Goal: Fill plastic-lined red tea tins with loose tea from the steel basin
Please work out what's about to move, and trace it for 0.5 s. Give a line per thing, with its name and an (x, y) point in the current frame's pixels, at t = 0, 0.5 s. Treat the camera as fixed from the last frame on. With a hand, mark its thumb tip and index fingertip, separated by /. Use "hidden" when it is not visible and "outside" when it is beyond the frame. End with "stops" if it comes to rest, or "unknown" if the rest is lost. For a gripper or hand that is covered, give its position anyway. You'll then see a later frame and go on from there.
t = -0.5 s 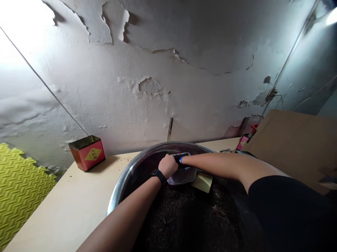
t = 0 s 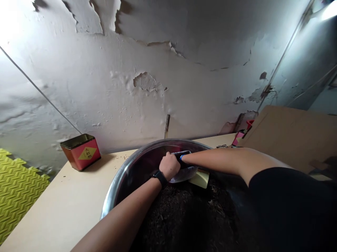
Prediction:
left hand: (174, 161)/(175, 161) (176, 166)/(178, 168)

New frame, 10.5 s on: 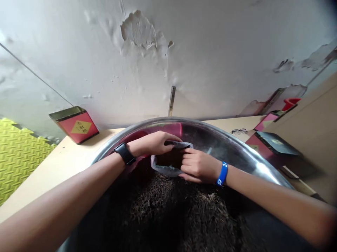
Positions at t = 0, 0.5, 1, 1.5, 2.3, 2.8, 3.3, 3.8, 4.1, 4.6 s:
plastic-lined red tea tin: (170, 160) (173, 157) (173, 156) (173, 154) (175, 143) (175, 134) (174, 134) (174, 134) (173, 132) (173, 136)
gold rectangular tin lid: hidden (201, 169) (201, 169) (201, 169) (202, 174) (182, 159) (184, 163) (184, 163) hidden hidden
right hand: (182, 176)/(186, 172) (177, 215)/(163, 201) (178, 200)/(168, 178) (183, 235)/(167, 189) (199, 163)/(201, 157) (194, 154)/(199, 160) outside/(166, 196) outside/(164, 209) (181, 183)/(172, 161) outside

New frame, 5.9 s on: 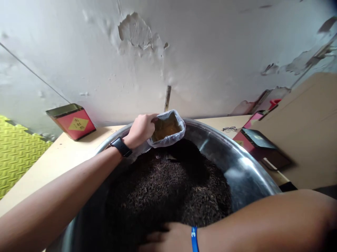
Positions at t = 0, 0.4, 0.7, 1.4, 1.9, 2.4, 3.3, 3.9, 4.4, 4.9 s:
plastic-lined red tea tin: (166, 130) (165, 128) (165, 129) (164, 121) (163, 123) (165, 125) (163, 124) (162, 123) (162, 125) (163, 125)
gold rectangular tin lid: hidden hidden hidden hidden hidden hidden (181, 144) (209, 143) (222, 161) hidden
left hand: (151, 124)/(160, 120) (150, 123)/(160, 117) (150, 123)/(159, 117) (148, 113)/(155, 112) (148, 117)/(155, 114) (149, 118)/(156, 115) (150, 114)/(156, 111) (150, 115)/(156, 111) (151, 117)/(156, 115) (151, 118)/(157, 115)
right hand: outside (169, 172)/(163, 160) (178, 152)/(173, 145) (168, 213)/(159, 201) (182, 150)/(177, 138) (169, 145)/(174, 136) (182, 137)/(184, 138) (198, 130)/(203, 131) (196, 144)/(199, 145) unknown

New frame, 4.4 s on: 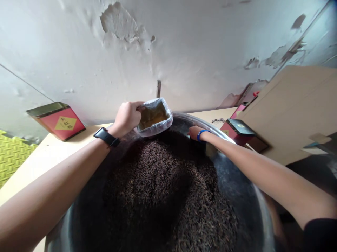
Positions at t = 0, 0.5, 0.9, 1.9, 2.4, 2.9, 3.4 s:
plastic-lined red tea tin: (153, 118) (154, 118) (152, 116) (151, 110) (153, 113) (158, 127) (159, 138)
left hand: (141, 110)/(147, 108) (142, 112)/(147, 109) (139, 107)/(144, 104) (137, 102)/(142, 99) (139, 103)/(143, 103) (146, 119)/(154, 117) (149, 130)/(157, 131)

